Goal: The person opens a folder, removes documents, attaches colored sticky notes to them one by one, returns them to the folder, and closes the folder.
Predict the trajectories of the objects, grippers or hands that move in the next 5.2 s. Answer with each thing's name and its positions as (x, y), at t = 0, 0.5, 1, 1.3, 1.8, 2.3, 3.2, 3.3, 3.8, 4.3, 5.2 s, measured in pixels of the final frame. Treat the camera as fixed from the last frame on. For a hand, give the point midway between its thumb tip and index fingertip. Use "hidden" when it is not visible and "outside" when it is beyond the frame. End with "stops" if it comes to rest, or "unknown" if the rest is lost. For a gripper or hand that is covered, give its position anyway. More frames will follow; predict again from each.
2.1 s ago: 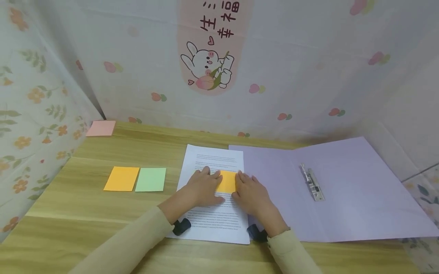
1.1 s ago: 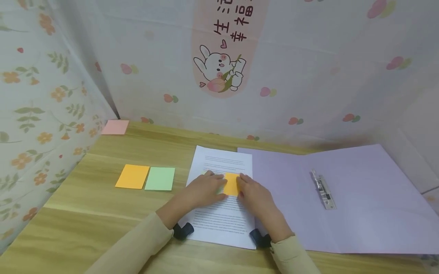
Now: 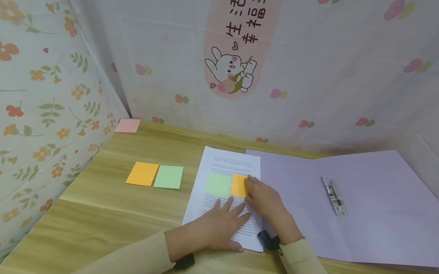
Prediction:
white printed document: (226, 198) (226, 198) (226, 197) (226, 195) (228, 195) (234, 197) (236, 193) (236, 192) (240, 195) stops
left hand: (250, 234) (250, 231) (243, 223) (242, 217) (227, 206) (219, 205) (183, 199) (180, 201) (179, 215) (190, 204) (204, 223)
right hand: (249, 189) (261, 183) (274, 187) (272, 188) (263, 196) (257, 210) (278, 209) (279, 209) (288, 210) (283, 214) (277, 215)

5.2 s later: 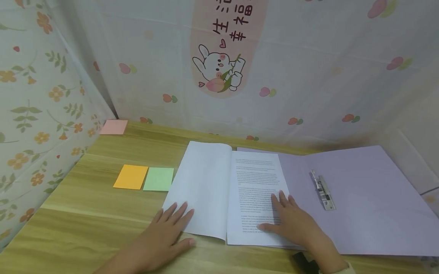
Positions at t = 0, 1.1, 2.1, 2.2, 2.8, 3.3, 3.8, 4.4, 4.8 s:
pink sticky note pad: (113, 127) (113, 127) (113, 127) (113, 127) (116, 126) (121, 127) (125, 127) (129, 130) (127, 131)
left hand: (195, 225) (185, 208) (124, 146) unknown
right hand: (269, 213) (265, 205) (247, 203) stops

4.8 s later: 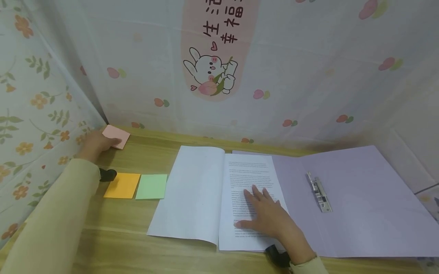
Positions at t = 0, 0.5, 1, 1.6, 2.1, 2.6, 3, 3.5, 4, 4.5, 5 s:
pink sticky note pad: (116, 137) (123, 135) (135, 142) (170, 156) (201, 169) (215, 181) (220, 186) (219, 194) (215, 194) (214, 197) (213, 198)
left hand: (110, 142) (120, 135) (135, 144) (170, 157) (200, 172) (216, 182) (220, 188) (219, 176) stops

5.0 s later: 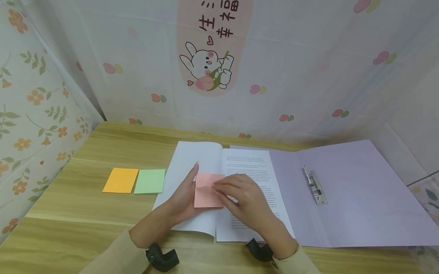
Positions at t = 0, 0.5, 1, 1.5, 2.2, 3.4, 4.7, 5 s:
pink sticky note pad: (209, 191) (208, 194) (207, 194) (207, 194) (193, 190) (83, 176) (91, 179) (91, 179)
single pink sticky note: (211, 187) (214, 183) (219, 179) (225, 175) (240, 163) (240, 165) (247, 166) (245, 172)
left hand: (214, 170) (214, 169) (214, 167) (214, 167) (204, 170) (85, 164) (106, 156) (178, 170)
right hand: (217, 192) (224, 185) (230, 179) (236, 173) (252, 164) (252, 167) (259, 170) (258, 178)

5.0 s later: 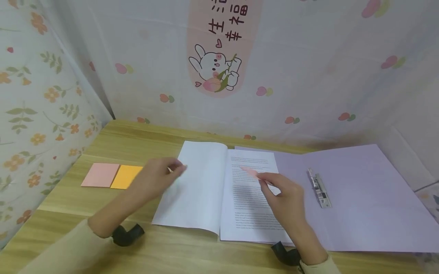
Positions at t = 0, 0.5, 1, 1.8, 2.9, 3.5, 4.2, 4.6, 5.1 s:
single pink sticky note: (250, 173) (245, 179) (246, 188) (247, 186) (246, 187) (247, 189) (243, 189) (246, 185) (246, 189)
left hand: (185, 169) (239, 179) (239, 182) (238, 185) (241, 200) stops
right hand: (263, 179) (253, 190) (259, 178) (257, 180) (254, 180) (255, 180) (250, 180) (238, 188) (256, 187)

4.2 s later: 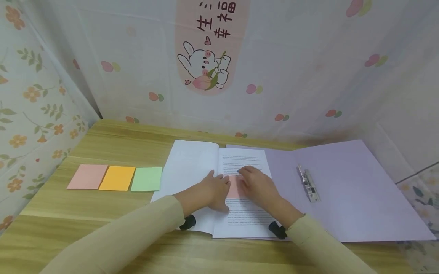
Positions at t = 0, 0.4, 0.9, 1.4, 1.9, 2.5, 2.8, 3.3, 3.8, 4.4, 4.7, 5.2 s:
white printed document: (217, 192) (217, 192) (217, 192) (217, 192) (217, 192) (218, 187) (220, 189) (223, 188) (231, 186) (251, 193) stops
left hand: (232, 197) (231, 197) (231, 196) (232, 195) (204, 203) (172, 213) (176, 211) (179, 197) (193, 183) (236, 200) (235, 208) (222, 176)
right hand: (241, 178) (230, 186) (247, 184) (251, 184) (243, 191) (240, 191) (247, 193) (259, 209) (257, 211) (294, 189) (276, 195) (273, 198)

